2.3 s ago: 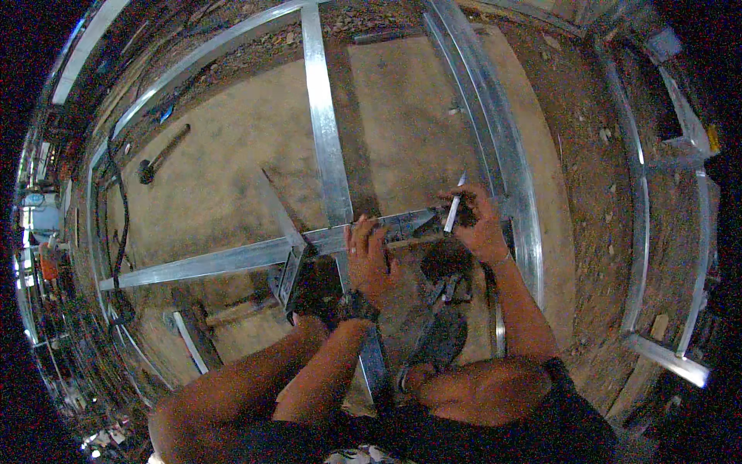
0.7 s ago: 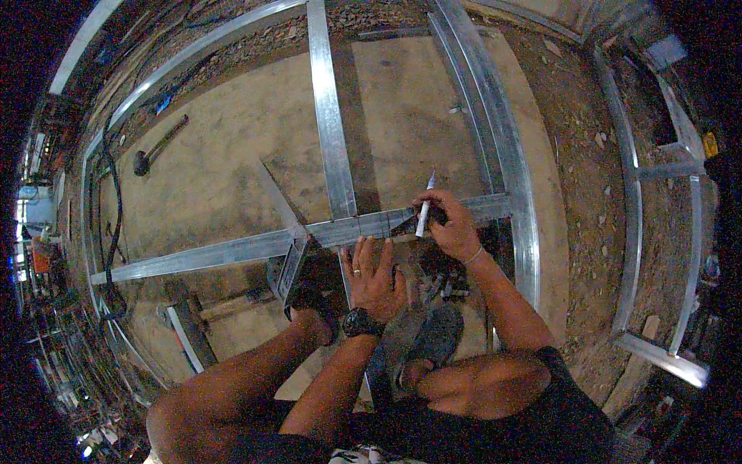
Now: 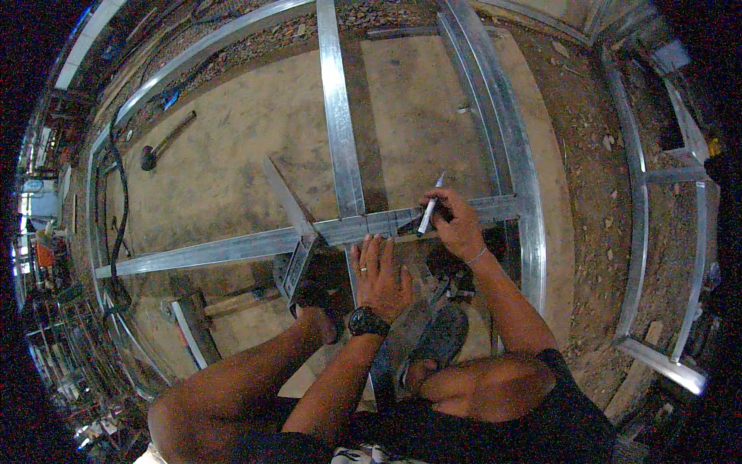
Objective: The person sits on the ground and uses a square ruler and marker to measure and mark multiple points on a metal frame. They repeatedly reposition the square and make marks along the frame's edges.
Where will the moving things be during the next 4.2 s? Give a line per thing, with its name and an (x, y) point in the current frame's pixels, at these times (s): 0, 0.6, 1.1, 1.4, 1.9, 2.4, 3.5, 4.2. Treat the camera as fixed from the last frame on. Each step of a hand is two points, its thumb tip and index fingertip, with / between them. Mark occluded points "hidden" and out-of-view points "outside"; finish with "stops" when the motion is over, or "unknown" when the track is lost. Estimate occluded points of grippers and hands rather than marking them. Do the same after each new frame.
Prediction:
white marker pen: (430, 209) (427, 206) (447, 195) (431, 210) (405, 214) (407, 210) (406, 211) (463, 261)
small dark metal latch piece: (409, 226) (409, 223) (407, 221) (410, 223) (384, 228) (384, 228) (386, 225) (435, 261)
left hand: (403, 269)/(393, 240) (404, 269)/(395, 236) (401, 271)/(390, 242) (396, 266)/(385, 244) (387, 259)/(365, 238) (384, 261)/(363, 241) (386, 258)/(365, 239) (424, 277)/(421, 257)
right hand: (433, 212)/(429, 195) (432, 209)/(428, 191) (436, 199)/(445, 177) (423, 223)/(426, 196) (398, 219)/(396, 201) (411, 216)/(402, 195) (407, 218)/(400, 194) (452, 262)/(467, 243)

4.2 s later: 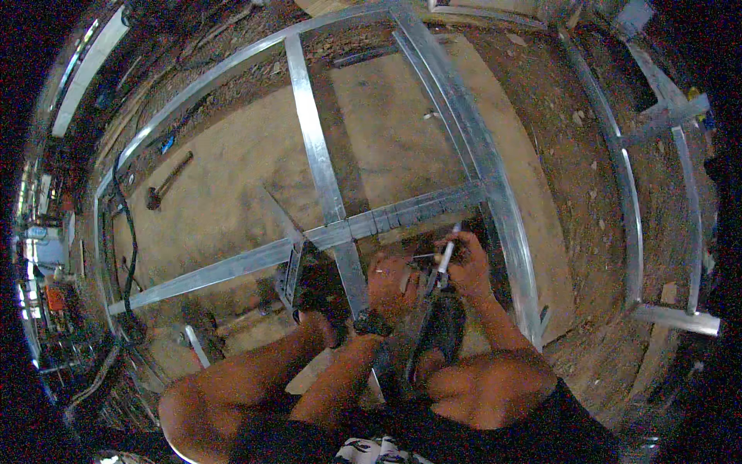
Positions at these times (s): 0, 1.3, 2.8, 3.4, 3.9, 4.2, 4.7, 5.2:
white marker pen: (448, 254) (484, 276) (461, 275) (476, 270) (469, 271) (462, 277) (468, 286) (470, 292)
small dark metal latch piece: (422, 259) (444, 265) (389, 275) (402, 277) (430, 280) (428, 275) (429, 271) (428, 280)
left hand: (414, 274)/(408, 256) (437, 266)/(436, 262) (379, 260)/(381, 262) (395, 263)/(398, 261) (424, 270)/(435, 261) (436, 284)/(437, 263) (437, 280)/(429, 259) (436, 279)/(428, 264)
right hand: (438, 257)/(448, 237) (464, 277)/(476, 259) (450, 279)/(454, 265) (455, 267)/(456, 261) (444, 269)/(445, 258) (443, 273)/(447, 265) (448, 285)/(447, 287) (453, 288)/(461, 282)

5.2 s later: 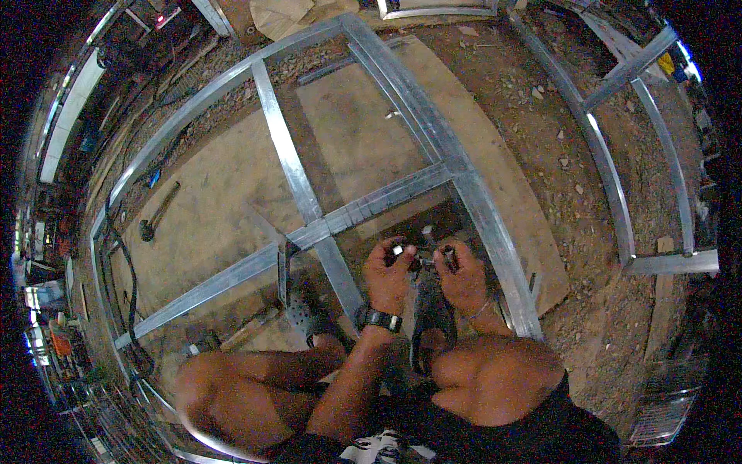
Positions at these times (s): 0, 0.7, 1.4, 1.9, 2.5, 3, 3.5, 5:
white marker pen: (450, 259) (440, 267) (449, 251) (446, 255) (445, 256) (447, 261) (452, 271) outside
small dark metal latch piece: (407, 254) (412, 249) (412, 244) (411, 246) (410, 246) (412, 251) (400, 266) (366, 268)
left hand: (414, 251)/(404, 238) (412, 251)/(410, 240) (401, 241)/(401, 233) (401, 243)/(398, 233) (395, 241)/(395, 232) (401, 245)/(400, 238) (381, 254)/(383, 240) (349, 260)/(358, 244)
right hand: (432, 257)/(439, 251) (424, 270)/(429, 256) (426, 258)/(427, 243) (427, 264)/(426, 248) (426, 269)/(426, 250) (426, 276)/(427, 259) (430, 288)/(428, 262) outside

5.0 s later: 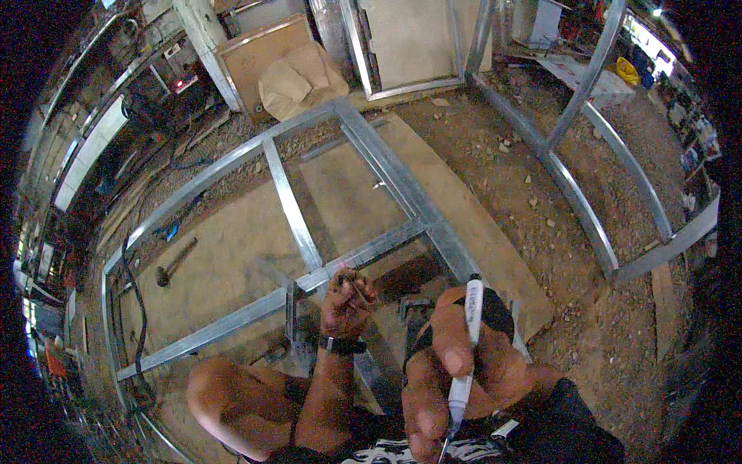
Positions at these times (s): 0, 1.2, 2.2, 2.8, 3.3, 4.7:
white marker pen: (466, 354) (477, 386) (148, 118) (347, 259) (335, 230) (382, 256)
small dark metal latch piece: (357, 290) (354, 276) hidden (338, 274) (323, 257) (364, 280)
left hand: (344, 283)/(351, 271) (344, 272)/(349, 269) (284, 282)/(293, 270) (337, 276)/(338, 263) (325, 255)/(320, 245) (361, 287)/(357, 273)
right hand: (522, 333)/(457, 370) (495, 399)/(438, 423) (223, 122)/(243, 125) (351, 287)/(370, 271) (341, 263)/(344, 255) (380, 277)/(372, 268)

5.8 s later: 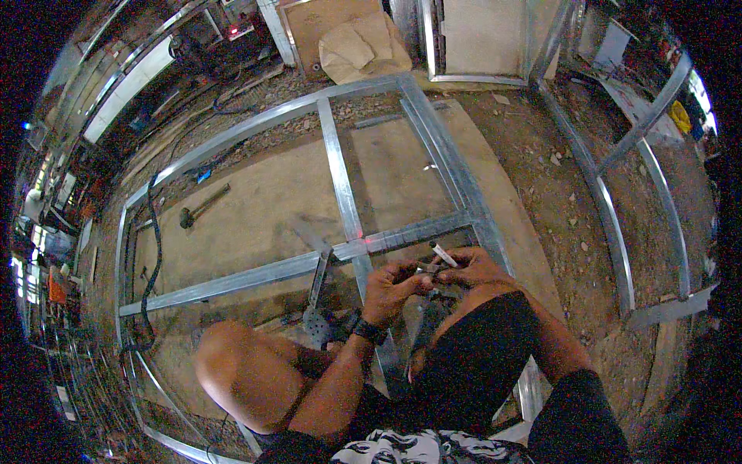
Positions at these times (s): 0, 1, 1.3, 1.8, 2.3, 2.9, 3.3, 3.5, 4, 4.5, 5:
white marker pen: (444, 255) (441, 272) (439, 279) (547, 346) (452, 317) (326, 269) (312, 289) (312, 275) (392, 214) (482, 170) (438, 132)
metal square ruler: (323, 251) (323, 251) (323, 251) (323, 251) (323, 251) (315, 255) (311, 264) (299, 244) (345, 187) (444, 149) (401, 104)
small dark metal latch piece: (425, 271) (411, 282) hidden hidden hidden (264, 287) (269, 290) (274, 285) (281, 288) (260, 320) (278, 187)
left hand: (426, 275)/(425, 264) (427, 286)/(422, 282) (432, 268)/(430, 263) (415, 212)/(414, 205) (296, 175)/(292, 164) (271, 294)/(267, 290) (273, 301)/(268, 296) (279, 295)/(274, 285) (286, 289)/(283, 291) (271, 315)/(271, 319) (283, 184)/(278, 189)
right hand: (439, 280)/(432, 263) (436, 288)/(439, 281) (429, 292)/(429, 288) (532, 339)/(530, 339) (452, 300)/(449, 296) (317, 275)/(327, 275) (312, 296)/(318, 296) (313, 280)/(315, 279) (372, 227)/(378, 223) (472, 182)/(479, 179) (424, 137)/(436, 142)

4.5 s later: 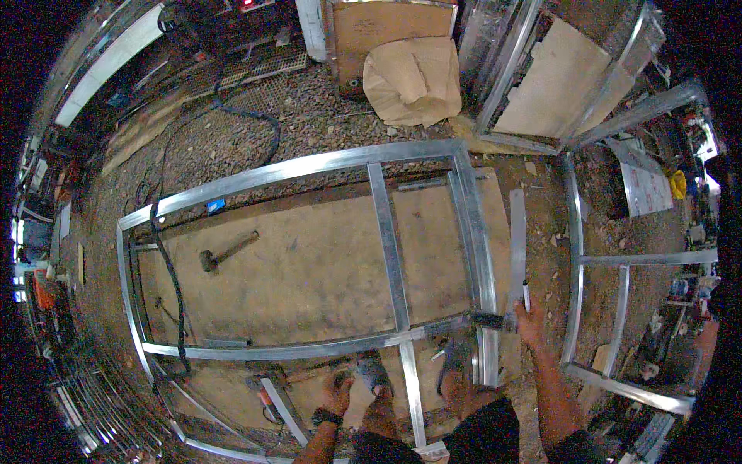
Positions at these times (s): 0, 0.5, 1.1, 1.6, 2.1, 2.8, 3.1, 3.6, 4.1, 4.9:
white marker pen: (526, 297) (507, 244) (504, 224) (481, 188) (459, 166) (453, 179) (450, 174) (457, 179) (457, 177) (455, 182)
metal square ruler: (515, 299) (495, 241) (498, 220) (460, 177) (450, 160) (450, 154) stops
small dark metal latch piece: (341, 378) (363, 280) (421, 224) (427, 233) hidden hidden hidden hidden hidden hidden
left hand: (353, 377)/(347, 373) (371, 283)/(361, 279) (423, 234)/(424, 227) (425, 251)/(428, 240) (428, 185)/(442, 168) (428, 172)/(440, 153) stops
right hand: (517, 306)/(521, 299) (497, 252)/(501, 249) (497, 222)/(501, 221) (465, 189)/(466, 189) (448, 166)/(445, 173) (444, 173)/(439, 176) (446, 167)/(439, 175) (450, 169)/(443, 171) (449, 168)/(442, 172) (444, 174)/(440, 178)

